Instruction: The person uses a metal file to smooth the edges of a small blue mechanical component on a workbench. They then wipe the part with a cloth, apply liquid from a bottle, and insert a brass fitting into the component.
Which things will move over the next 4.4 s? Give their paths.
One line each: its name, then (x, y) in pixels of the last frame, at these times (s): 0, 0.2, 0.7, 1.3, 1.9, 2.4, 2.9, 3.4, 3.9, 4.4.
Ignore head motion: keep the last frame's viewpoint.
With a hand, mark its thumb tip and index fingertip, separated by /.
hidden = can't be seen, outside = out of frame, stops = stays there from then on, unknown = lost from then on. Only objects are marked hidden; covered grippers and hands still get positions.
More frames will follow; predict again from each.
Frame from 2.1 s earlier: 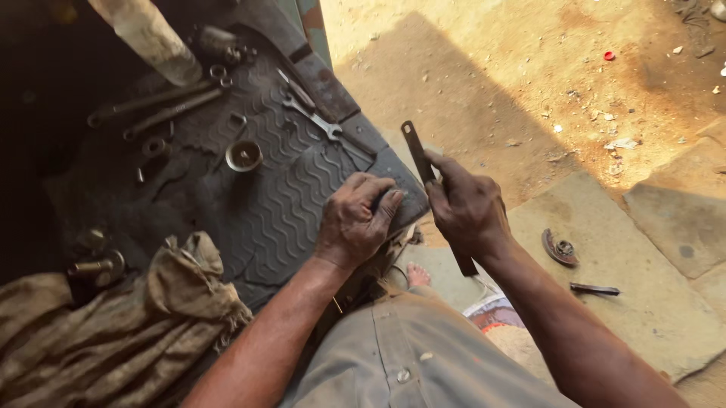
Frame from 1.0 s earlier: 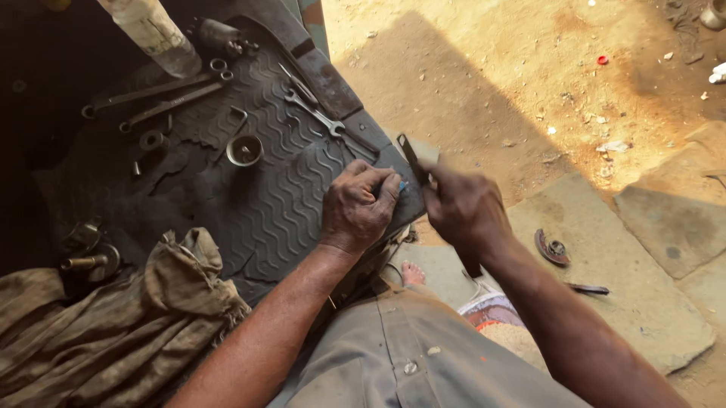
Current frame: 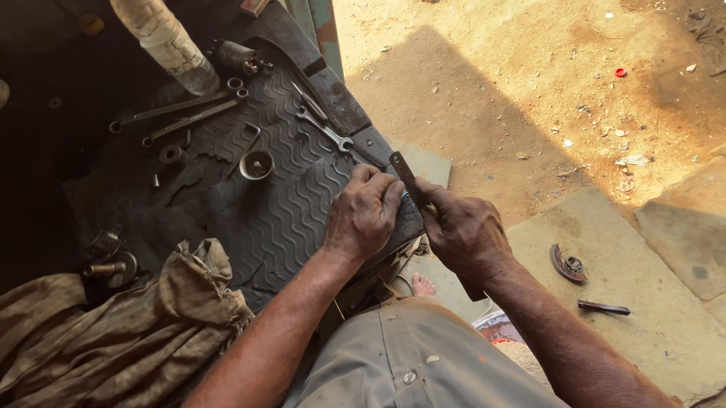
flat metal file blade: (437, 226) (440, 225) (439, 227) (439, 227) (430, 224) (425, 222) (435, 212) (423, 218) (423, 224) (440, 216)
blue solenoid coil: (398, 193) (396, 190) (386, 196) (393, 192) (390, 193) (390, 194) (391, 193) (391, 192) (392, 199) (393, 207)
left hand: (405, 188)/(395, 181) (402, 196)/(394, 180) (400, 198)/(387, 186) (397, 192)/(391, 186) (396, 196)/(388, 185) (399, 198)/(391, 186) (398, 197)/(389, 185) (398, 196)/(390, 185) (394, 191)/(389, 181) (406, 219)/(395, 194)
right hand: (422, 210)/(416, 183) (427, 208)/(419, 182) (432, 211)/(426, 183) (431, 209)/(427, 179) (422, 205)/(414, 181) (417, 195)/(409, 175) (423, 193)/(414, 168) (420, 199)/(412, 176) (418, 205)/(416, 178) (432, 200)/(428, 173)

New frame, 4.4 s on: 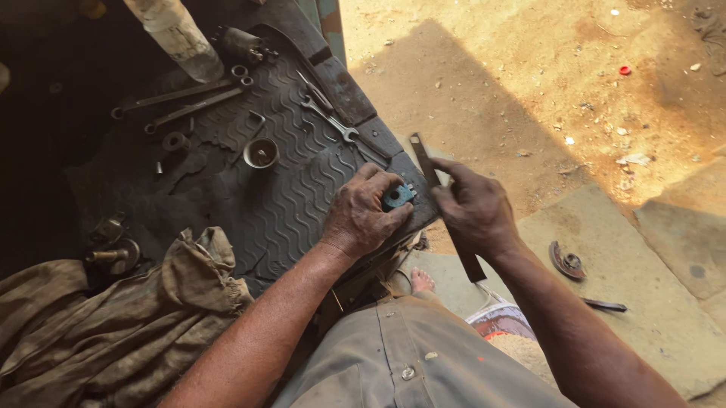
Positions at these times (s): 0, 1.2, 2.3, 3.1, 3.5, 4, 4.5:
flat metal file blade: (446, 207) (432, 220) (470, 239) (436, 191) (403, 238) (454, 188) (448, 141)
blue solenoid coil: (398, 197) (396, 199) (398, 199) (311, 201) (298, 210) (343, 203) (343, 204)
left hand: (411, 210)/(400, 184) (414, 209)/(404, 186) (408, 212)/(398, 187) (329, 210)/(313, 189) (307, 224)/(298, 195) (351, 220)/(344, 190) (351, 219)/(343, 193)
right hand: (438, 191)/(434, 163) (426, 209)/(412, 181) (468, 244)/(451, 220) (438, 193)/(426, 155) (393, 234)/(396, 200) (427, 192)/(446, 184) (381, 182)/(383, 178)

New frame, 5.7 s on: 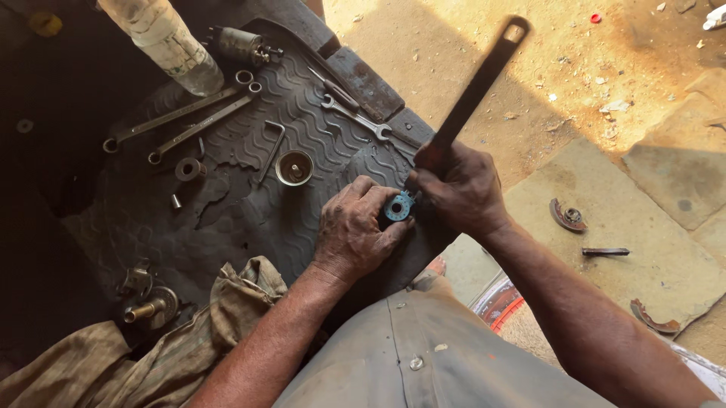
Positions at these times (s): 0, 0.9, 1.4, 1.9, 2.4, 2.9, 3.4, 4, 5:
flat metal file blade: (466, 105) (474, 134) (452, 115) (439, 103) (465, 126) (449, 110) (467, 99) (524, 120) (477, 111)
blue solenoid coil: (397, 207) (398, 209) (397, 208) (397, 209) (398, 208) (397, 208) (397, 208) (382, 207) (390, 209)
left hand: (410, 221)/(397, 195) (408, 223)/(396, 198) (410, 221)/(396, 196) (410, 223)/(396, 197) (409, 220)/(397, 195) (410, 222)/(396, 197) (410, 222)/(395, 197) (402, 201)/(384, 178) (404, 214)/(390, 189)
right hand: (416, 172)/(421, 165) (422, 183)/(430, 176) (413, 177)/(420, 167) (414, 172)/(421, 164) (420, 180)/(428, 171) (414, 170)/(423, 164) (423, 162)/(428, 155) (442, 173)/(449, 166) (415, 176)/(424, 165)

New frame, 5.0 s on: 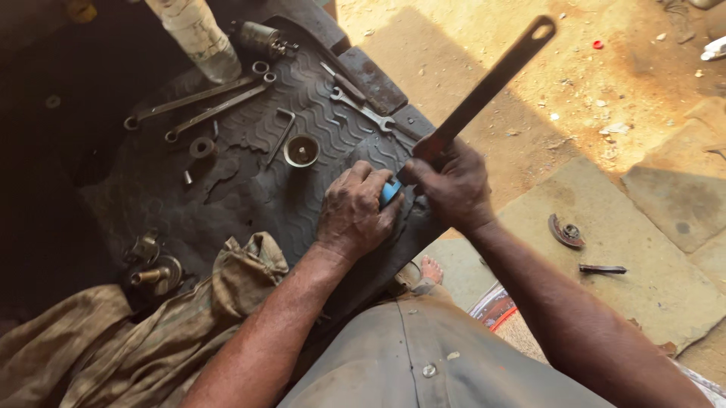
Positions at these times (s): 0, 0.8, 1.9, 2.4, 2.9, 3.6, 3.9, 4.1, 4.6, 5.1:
flat metal file blade: (475, 102) (490, 109) (471, 109) (458, 94) (474, 99) (493, 120) (496, 126) (484, 125) (486, 126) (479, 128)
blue solenoid coil: (389, 193) (383, 185) (379, 191) (379, 190) (379, 190) (378, 184) (375, 185) stops
left hand: (402, 198)/(390, 174) (389, 175)/(376, 157) (383, 204)/(377, 175) (385, 201)/(379, 174) (382, 205)/(376, 176) (383, 196)/(376, 172) (379, 189)/(373, 173) (378, 186)/(370, 175) stops
right hand: (415, 162)/(424, 152) (419, 160)/(426, 153) (403, 164)/(411, 153) (398, 160)/(406, 152) (405, 154)/(412, 148) (415, 166)/(420, 158) (412, 165)/(422, 154) (403, 166)/(411, 159) (407, 162)/(417, 151) (399, 161)/(409, 152)

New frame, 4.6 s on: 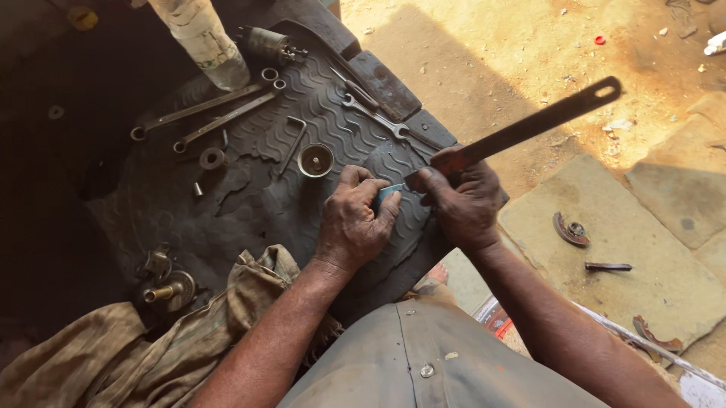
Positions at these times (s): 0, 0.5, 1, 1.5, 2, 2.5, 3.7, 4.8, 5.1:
flat metal file blade: (512, 135) (504, 137) (513, 128) (484, 118) (487, 106) hidden (284, 242) stops
blue solenoid coil: (389, 193) (388, 194) (386, 194) (385, 194) (381, 207) (313, 250) (395, 175) (381, 165) (378, 167)
grey-brown solenoid coil: hidden hidden hidden hidden hidden hidden hidden (315, 220) (375, 206)
left hand: (397, 194)/(386, 183) (395, 194)/(386, 185) (391, 179)/(384, 176) (391, 208)/(384, 181) (387, 214)/(378, 187) (336, 265)/(301, 238) (276, 251)/(246, 231) (309, 216)/(311, 200) (374, 197)/(370, 195)
right hand: (425, 170)/(435, 159) (417, 170)/(426, 160) (425, 161)/(436, 152) (409, 170)/(418, 161) (418, 156)/(421, 145) (352, 239)/(333, 224) (397, 194)/(393, 168) (380, 188)/(372, 156) (397, 215)/(380, 184)

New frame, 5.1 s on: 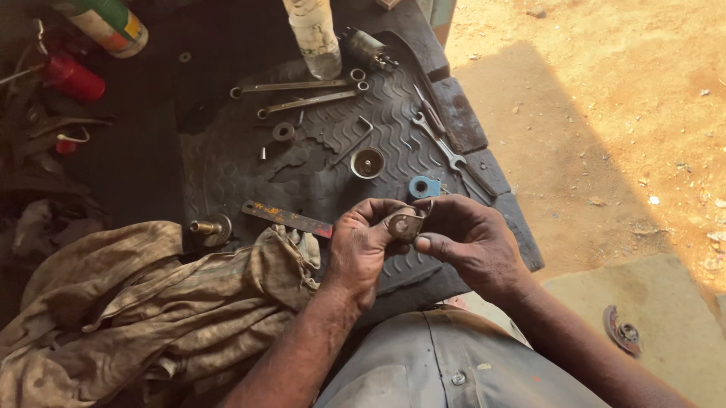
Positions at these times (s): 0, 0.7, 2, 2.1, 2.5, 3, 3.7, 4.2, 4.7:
flat metal file blade: (304, 223) (304, 223) (304, 223) (304, 223) (313, 231) (444, 242) (578, 289) (530, 322) (538, 318)
grey-brown solenoid coil: (404, 224) (425, 221) (392, 235) (353, 222) (344, 233) (390, 243) (466, 226) (474, 219) (476, 216)
left hand: (405, 216)/(404, 213) (342, 248)/(331, 233) (380, 238)/(387, 219) (347, 235)/(349, 216) (332, 241)/(328, 213) (378, 252)/(379, 224) (462, 250)/(462, 206) (481, 250)/(463, 202) (475, 245)/(466, 196)
right hand: (420, 241)/(416, 206) (439, 227)/(439, 220) (430, 221)/(428, 208) (425, 232)/(424, 220) (363, 247)/(375, 236) (475, 300)/(481, 295) (527, 268)/(534, 260) (496, 258)/(487, 243) (491, 250)/(488, 239)

